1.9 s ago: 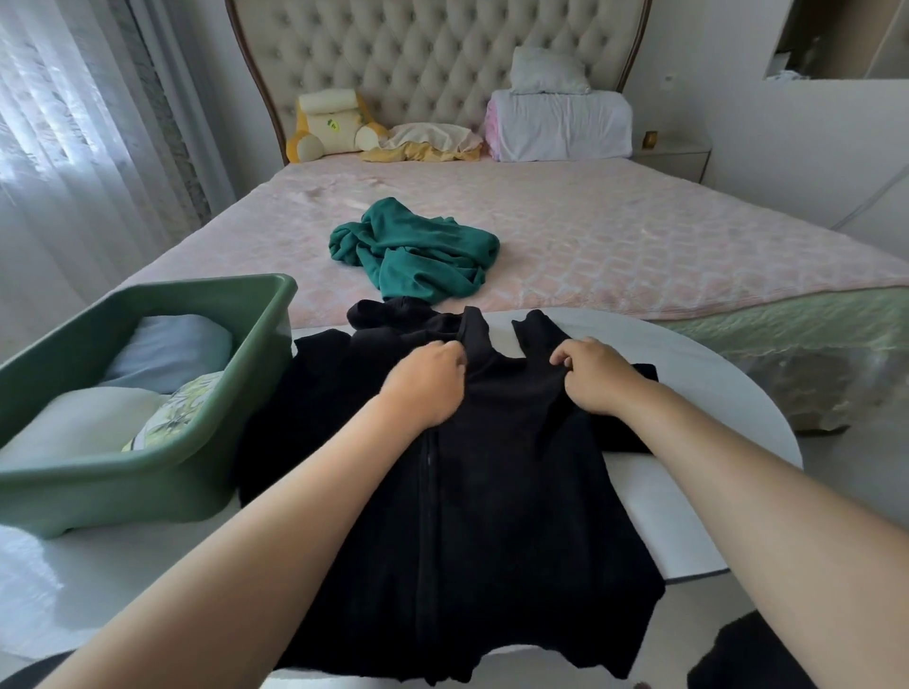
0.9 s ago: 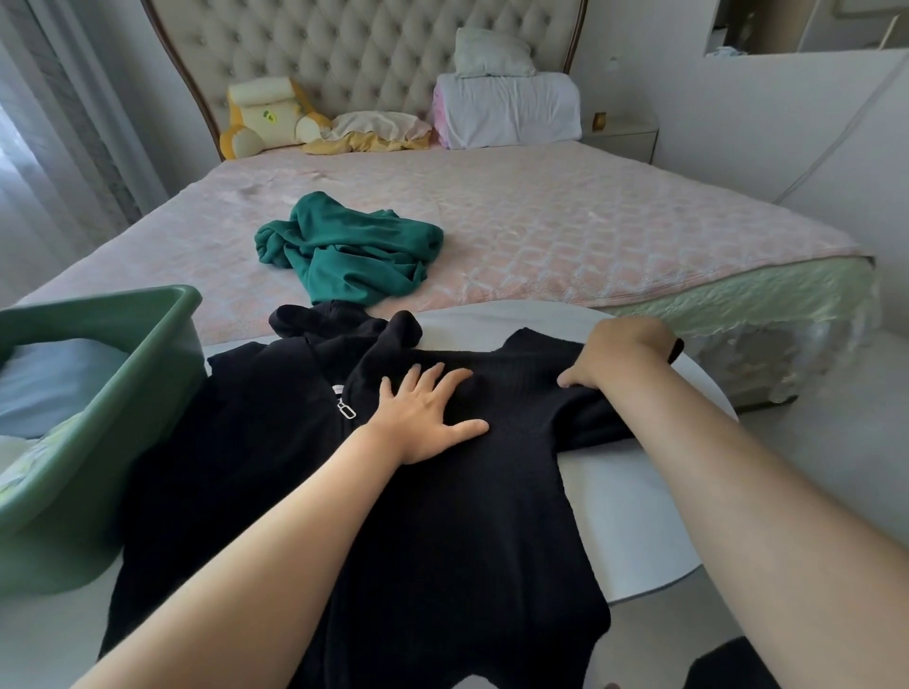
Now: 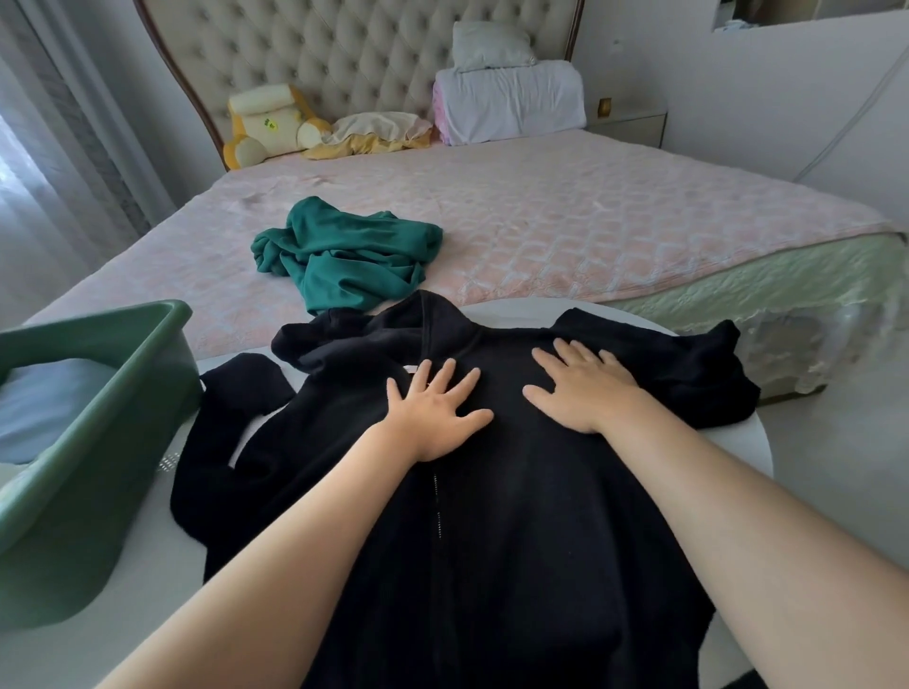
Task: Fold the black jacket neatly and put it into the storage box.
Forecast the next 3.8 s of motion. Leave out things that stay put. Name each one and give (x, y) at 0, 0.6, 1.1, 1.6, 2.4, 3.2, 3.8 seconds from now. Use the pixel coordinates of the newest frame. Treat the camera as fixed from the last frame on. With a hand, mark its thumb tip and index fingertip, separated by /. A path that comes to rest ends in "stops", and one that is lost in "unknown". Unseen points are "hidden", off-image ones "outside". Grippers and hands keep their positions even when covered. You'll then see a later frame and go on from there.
black hooded zip jacket: (462, 497) (451, 487) (447, 488) (445, 485) (450, 482) (438, 496) (409, 487)
left hand: (489, 410)/(476, 369) (301, 403)/(323, 385) (262, 420)/(263, 426) (229, 403)/(212, 398) (276, 412)/(294, 381) (341, 495)/(326, 409) (303, 349)/(305, 329)
right hand: (529, 383)/(540, 346) (469, 381)/(469, 344) (313, 402)/(279, 376) (324, 361)/(323, 360) (311, 435)/(327, 370) (388, 432)/(402, 388) (419, 338)/(406, 329)

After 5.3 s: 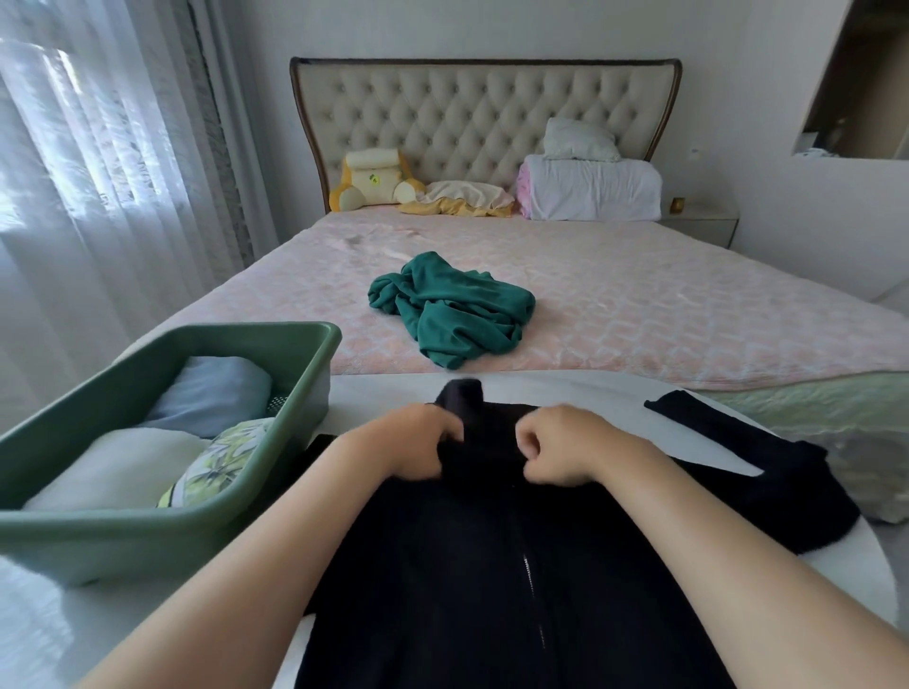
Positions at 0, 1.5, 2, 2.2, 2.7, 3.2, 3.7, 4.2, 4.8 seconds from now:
black hooded zip jacket: (518, 547) (522, 553) (527, 583) (528, 582) (520, 573) (524, 577) (525, 588) (522, 584) (525, 576)
left hand: (441, 466)/(455, 456) (457, 412)/(464, 398) (470, 588)/(482, 573) (469, 479)/(486, 487) (445, 458)/(454, 424) (581, 582)/(564, 548) (569, 607)/(573, 644) (426, 438)/(423, 442) (508, 537)/(477, 464)
right hand: (539, 467)/(539, 461) (554, 389)/(541, 383) (534, 587)/(532, 567) (515, 488)/(533, 519) (568, 444)/(559, 425) (568, 474)/(532, 435) (551, 472)/(542, 444) (588, 440)/(571, 436) (515, 477)/(539, 445)

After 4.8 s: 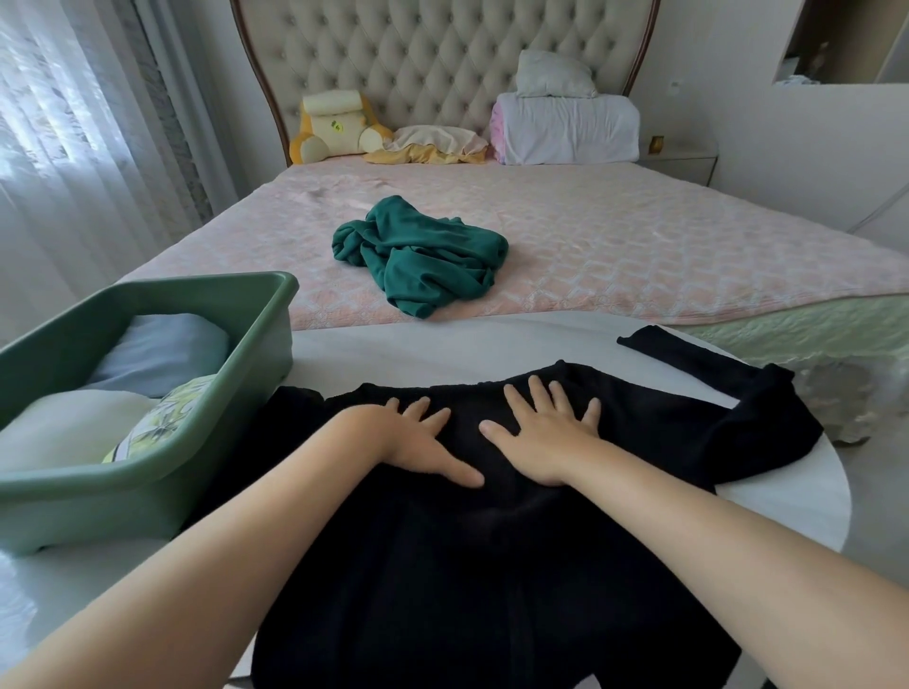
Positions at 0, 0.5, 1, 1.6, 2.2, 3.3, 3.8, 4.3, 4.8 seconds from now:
black hooded zip jacket: (497, 511) (514, 482) (524, 471) (518, 474) (520, 452) (534, 467) (530, 470) stops
left hand: (477, 474)/(447, 408) (490, 411)/(469, 368) (518, 413)/(496, 376) (432, 368)/(434, 344) (280, 361)/(279, 319) (431, 318)/(425, 314) (398, 382)/(414, 365) (375, 379)/(404, 385) (342, 374)/(380, 361)
right hand: (485, 417)/(510, 385) (507, 368)/(526, 343) (515, 357)/(515, 351) (469, 400)/(472, 371) (307, 396)/(311, 392) (589, 355)/(586, 350) (507, 342)/(492, 339) (480, 390)/(530, 393) (466, 386)/(444, 389)

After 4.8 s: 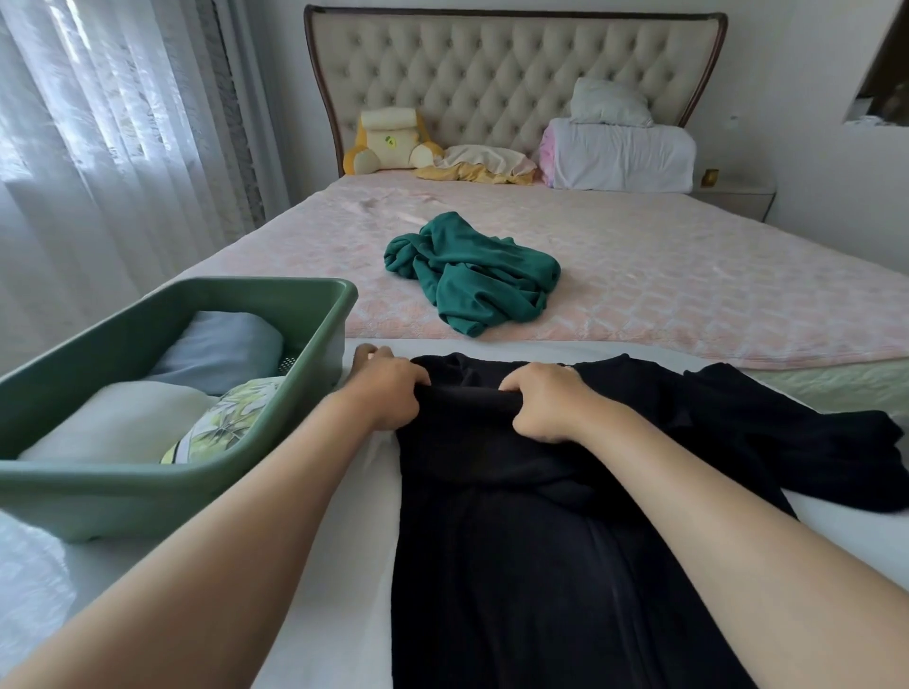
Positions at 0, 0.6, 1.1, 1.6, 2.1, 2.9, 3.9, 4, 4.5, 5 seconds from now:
black hooded zip jacket: (582, 511) (593, 505) (589, 509) (551, 503) (540, 501) (546, 505) (546, 510) (550, 508) (529, 492) (528, 495)
left hand: (398, 389)/(434, 379) (479, 439)/(468, 387) (473, 409)/(458, 383) (399, 369)/(411, 355) (492, 406)/(481, 375) (470, 398)/(488, 386) (481, 431)/(509, 422) (502, 412)/(508, 424) (430, 349)/(436, 345) (492, 395)/(476, 368)
right hand: (526, 415)/(501, 416) (577, 408)/(562, 398) (527, 393)/(551, 389) (540, 410)/(529, 379) (557, 397)/(543, 389) (581, 461)/(597, 454) (600, 427)/(582, 429) (612, 428)/(630, 435) (591, 379)/(579, 377) (568, 396)/(558, 382)

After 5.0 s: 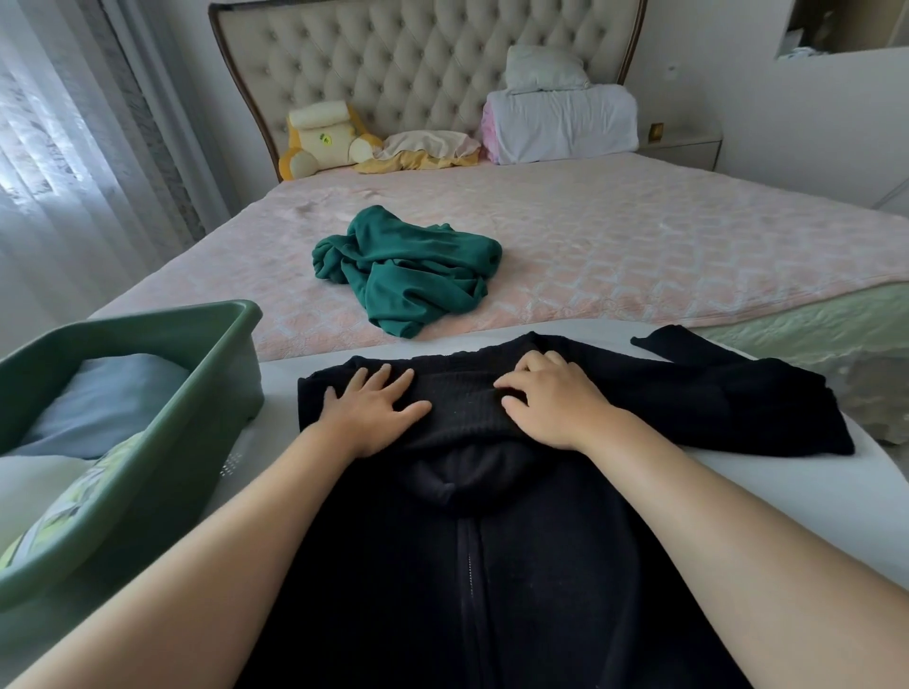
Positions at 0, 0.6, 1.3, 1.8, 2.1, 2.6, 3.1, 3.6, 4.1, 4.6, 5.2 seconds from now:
left hand: (424, 402)/(409, 373) (563, 426)/(566, 383) (634, 400)/(617, 354) (498, 393)/(498, 345) (526, 396)/(540, 389) (541, 421)/(546, 388) (530, 405)/(521, 378) (511, 396)/(505, 364) (684, 432)/(690, 379) (621, 415)/(646, 363) (537, 412)/(539, 330)
right hand: (504, 391)/(495, 376) (632, 399)/(645, 385) (637, 360)/(640, 355) (562, 385)/(553, 370) (544, 413)/(534, 388) (589, 411)/(559, 389) (605, 436)/(580, 429) (582, 423)/(569, 428) (768, 415)/(759, 394) (624, 361)/(646, 381) (526, 341)/(530, 343)

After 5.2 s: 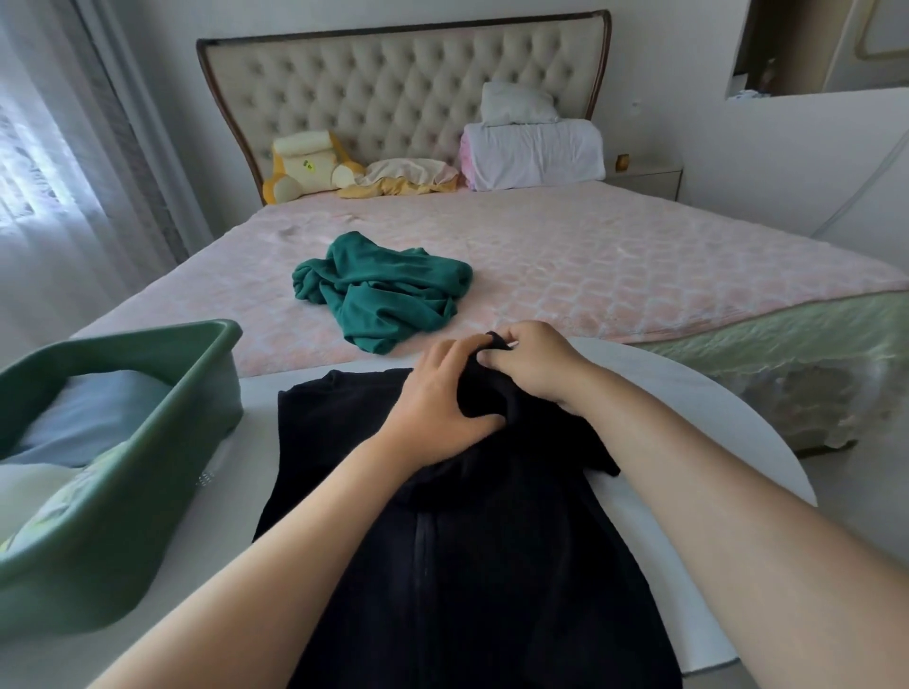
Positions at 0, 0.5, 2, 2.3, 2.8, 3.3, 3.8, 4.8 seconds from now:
left hand: (488, 417)/(490, 345) (337, 408)/(303, 349) (347, 416)/(346, 413) (342, 387)/(339, 394) (302, 380)/(310, 345) (317, 428)/(350, 388) (277, 443)/(310, 408) (323, 420)/(312, 366)
right hand: (480, 355)/(484, 356) (474, 416)/(437, 403) (478, 377)/(461, 361) (472, 353)/(476, 367) (475, 354)/(474, 338) (403, 422)/(379, 385) (456, 409)/(419, 426) (381, 430)/(340, 446)

